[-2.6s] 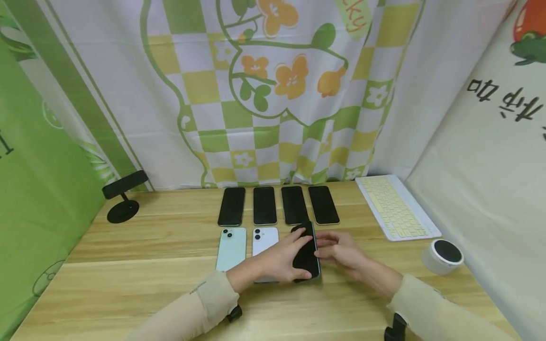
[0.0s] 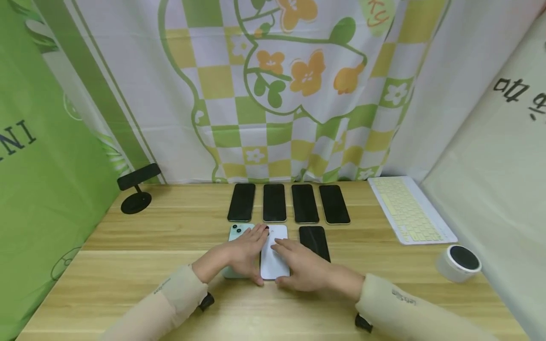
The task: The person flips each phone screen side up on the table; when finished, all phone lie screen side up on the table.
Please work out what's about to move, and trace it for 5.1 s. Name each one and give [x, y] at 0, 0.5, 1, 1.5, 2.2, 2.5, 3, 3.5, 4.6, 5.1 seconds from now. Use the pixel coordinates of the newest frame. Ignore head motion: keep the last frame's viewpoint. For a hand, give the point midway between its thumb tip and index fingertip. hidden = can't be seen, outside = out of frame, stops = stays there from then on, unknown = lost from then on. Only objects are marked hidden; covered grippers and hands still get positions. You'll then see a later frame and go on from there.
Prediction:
left hand: [271, 253] [270, 252] [274, 241] [271, 230] [269, 233] [276, 237] [283, 245] [286, 249] [284, 257] [283, 258]
right hand: [278, 260] [275, 265] [276, 264] [276, 257] [279, 246] [281, 240] [284, 242] [287, 243] [292, 249] [292, 249]

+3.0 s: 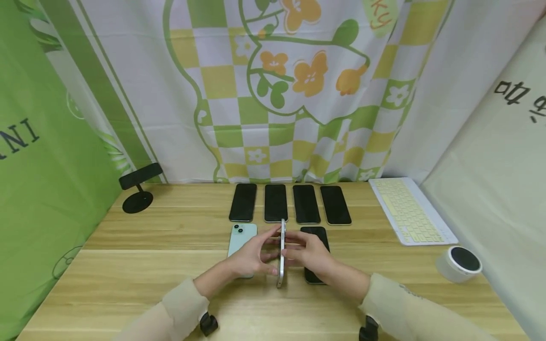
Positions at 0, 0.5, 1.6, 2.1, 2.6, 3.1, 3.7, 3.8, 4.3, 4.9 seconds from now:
left hand: [284, 245] [288, 249] [285, 257] [285, 258] [283, 255] [248, 249] unknown
right hand: [285, 242] [289, 243] [293, 249] [293, 249] [292, 241] [260, 249] [243, 263] stops

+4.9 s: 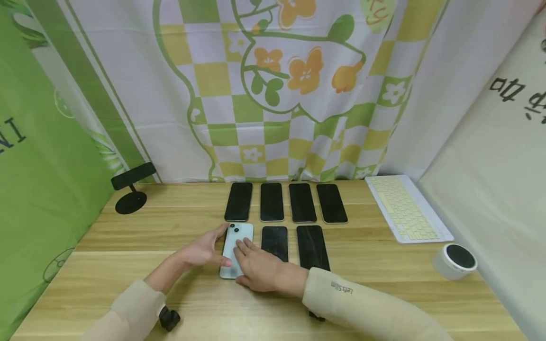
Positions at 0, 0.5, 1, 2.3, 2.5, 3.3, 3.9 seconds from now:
left hand: [236, 240] [235, 232] [229, 233] [241, 246] [243, 249] [244, 259] [245, 261]
right hand: [240, 261] [238, 260] [235, 255] [240, 238] [242, 241] [244, 245] [248, 251]

